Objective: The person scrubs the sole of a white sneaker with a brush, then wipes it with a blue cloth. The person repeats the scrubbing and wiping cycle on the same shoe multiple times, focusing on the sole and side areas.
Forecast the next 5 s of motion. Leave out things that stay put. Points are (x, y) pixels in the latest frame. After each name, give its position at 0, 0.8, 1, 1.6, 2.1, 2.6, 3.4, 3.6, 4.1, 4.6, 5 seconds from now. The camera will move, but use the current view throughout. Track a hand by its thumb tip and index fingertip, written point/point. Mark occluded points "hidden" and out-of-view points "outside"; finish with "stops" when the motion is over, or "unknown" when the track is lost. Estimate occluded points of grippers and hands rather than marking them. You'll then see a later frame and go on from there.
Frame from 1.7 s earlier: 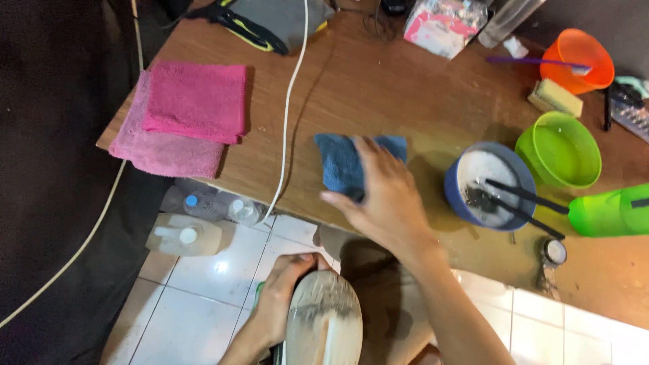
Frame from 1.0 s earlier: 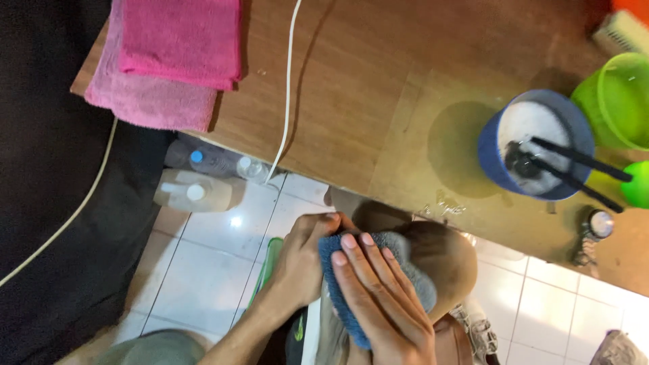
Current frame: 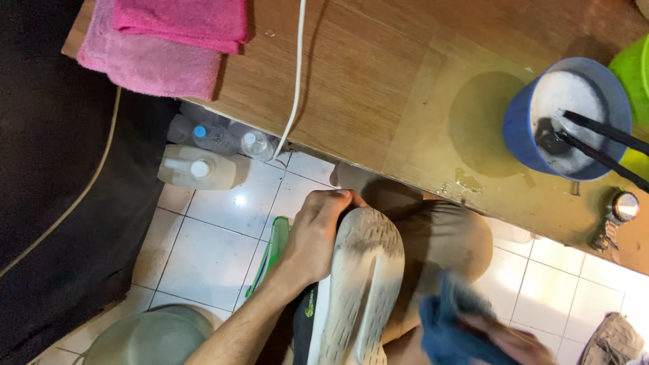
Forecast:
blue cloth: (456, 324) (513, 254) (536, 225) (415, 116) stops
sneaker with white sole: (357, 294) (358, 288) (355, 288) (366, 291) (398, 312) (407, 330) (414, 314) (415, 313) (424, 305) (427, 306) (411, 303)
black long-handled brush: (598, 156) (598, 156) (598, 156) (598, 156) (598, 156) (598, 155) (636, 194) (596, 270) (502, 315) (499, 299) (471, 310)
left hand: (345, 191)/(368, 213) (340, 203)/(379, 211) (374, 298)/(336, 187) (380, 337)/(368, 214) (413, 351)/(401, 260) (423, 330)/(440, 268) (394, 307)/(403, 268) (385, 303)/(405, 272) (425, 313)/(414, 266) (443, 331)/(416, 268) (399, 300)/(413, 266)

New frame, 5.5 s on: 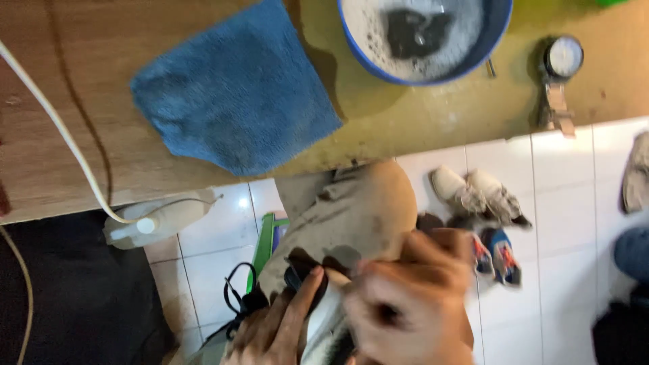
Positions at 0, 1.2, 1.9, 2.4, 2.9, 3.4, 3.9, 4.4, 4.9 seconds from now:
sneaker with white sole: (324, 319) (331, 323) (327, 330) (314, 332) (305, 333) (307, 331) (315, 324) (308, 320) (324, 294)
black long-handled brush: (387, 309) (412, 289) (399, 288) (381, 313) (351, 318) (347, 302) (374, 287) (367, 307) (514, 27)
left hand: (351, 333)/(311, 269) (357, 364)/(312, 274) (297, 340)/(312, 274) outside/(311, 272) (347, 364)/(306, 270) outside/(305, 276) outside/(304, 270) outside/(298, 262) (297, 306)/(301, 245)
right hand: (381, 255)/(403, 293) (387, 250)/(407, 299) (384, 248)/(398, 284) (385, 284)/(375, 314) (363, 287)/(357, 309) (357, 271)/(367, 315) (356, 256)/(379, 306) (365, 262)/(371, 327) (450, 10)/(477, 6)

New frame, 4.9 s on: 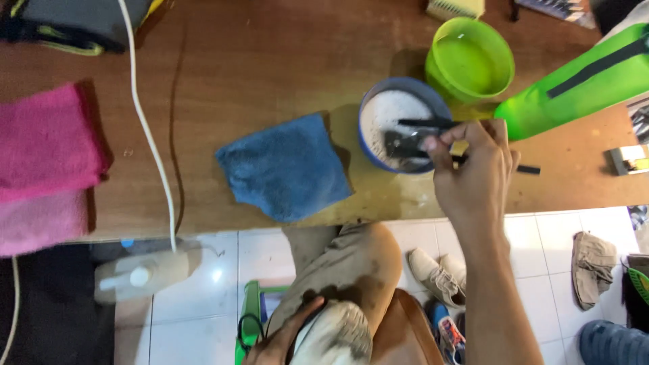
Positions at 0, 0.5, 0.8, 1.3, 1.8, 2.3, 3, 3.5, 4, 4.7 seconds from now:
sneaker with white sole: (331, 337) (325, 350) (317, 346) (317, 344) (328, 339) (331, 344) (331, 347) (332, 347) (333, 342) (335, 343)
black long-handled brush: (458, 159) (463, 220) (373, 295) (371, 309) (392, 292) (406, 295) (410, 292) (397, 314) (392, 300) (387, 302)
left hand: (308, 345)/(313, 292) outside/(315, 292) outside/(314, 292) outside/(321, 293) outside/(319, 291) outside/(320, 288) outside/(324, 290) outside/(331, 298) outside/(335, 297) outside/(333, 296)
right hand: (428, 147)/(441, 147) (427, 191)/(452, 232) (353, 275)/(360, 319) (361, 280)/(363, 322) (367, 280)/(380, 320) (387, 266)/(397, 304) (388, 268)/(402, 295) (392, 288)/(406, 307) (385, 283)/(396, 304) (390, 287)/(400, 300)

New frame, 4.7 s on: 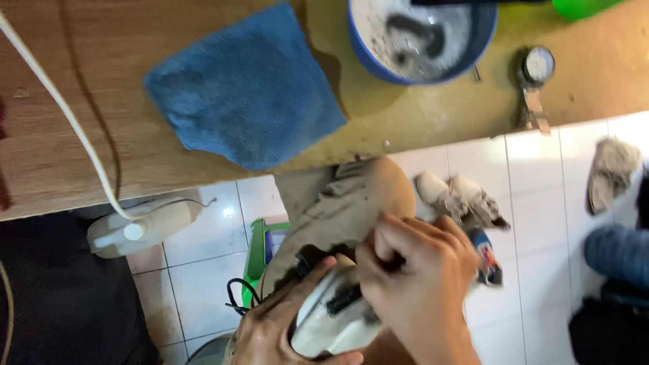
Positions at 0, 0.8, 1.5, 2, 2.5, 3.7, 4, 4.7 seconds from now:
sneaker with white sole: (331, 312) (338, 313) (338, 315) (330, 318) (331, 317) (330, 316) (322, 310) (298, 330)
black long-handled brush: (393, 266) (415, 244) (414, 259) (452, 246) (449, 270) (443, 281) (520, 192) (567, 28)
left hand: (363, 355)/(326, 259) (355, 355)/(326, 257) (360, 364)/(329, 259) outside/(325, 258) (354, 364)/(324, 257) (353, 361)/(322, 253) outside/(320, 256) outside/(312, 276)
right hand: (398, 245)/(412, 264) (402, 242)/(417, 258) (410, 247)/(434, 265) (423, 221)/(433, 264) (419, 230)/(418, 278) (418, 227)/(424, 277) (482, 152)/(508, 207) (514, 26)/(525, 24)

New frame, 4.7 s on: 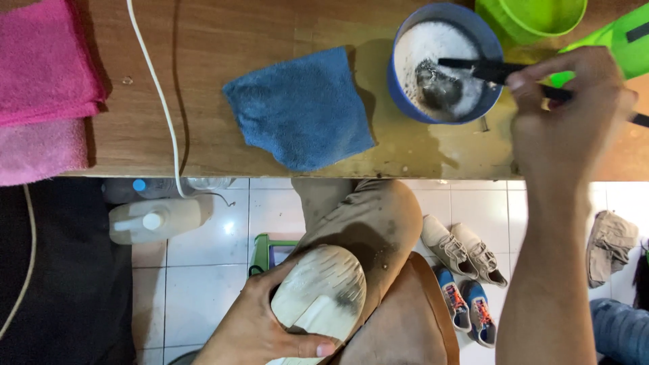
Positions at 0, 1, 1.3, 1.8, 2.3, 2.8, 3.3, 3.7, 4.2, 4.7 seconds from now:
sneaker with white sole: (317, 299) (322, 290) (316, 292) (312, 290) (324, 284) stops
black long-handled brush: (553, 93) (423, 218) (410, 253) (392, 260) (409, 225) (421, 225) (430, 241) (431, 223) (405, 251) (394, 250)
left hand: (339, 349)/(332, 258) (343, 331)/(327, 241) (343, 331)/(328, 242) (344, 329)/(327, 241) (340, 330)/(328, 242) (341, 333)/(329, 240) (337, 335)/(326, 242) (338, 335)/(325, 239) (339, 335)/(330, 242) (340, 333)/(334, 244)
right hand: (514, 87)/(522, 86) (386, 219)/(392, 259) (371, 229)/(370, 257) (376, 221)/(383, 260) (388, 215)/(394, 250) (396, 220)/(409, 251) (398, 233)/(399, 258) (388, 221)/(401, 254) (380, 220)/(409, 264) (363, 236)/(392, 270)

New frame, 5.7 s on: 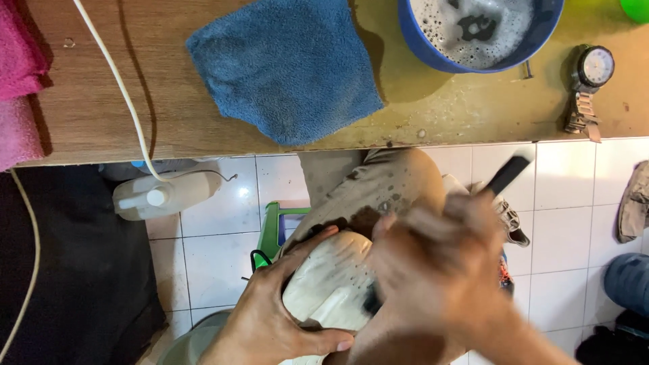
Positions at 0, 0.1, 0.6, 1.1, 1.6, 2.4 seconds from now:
black long-handled brush: (446, 231) (431, 251) (461, 199) (411, 219) (438, 195) (419, 238)
right hand: (400, 220)/(411, 272) (389, 242)/(391, 278) (424, 206)/(425, 239) (373, 208)/(416, 249) (407, 191)/(432, 223) (394, 206)/(421, 242)

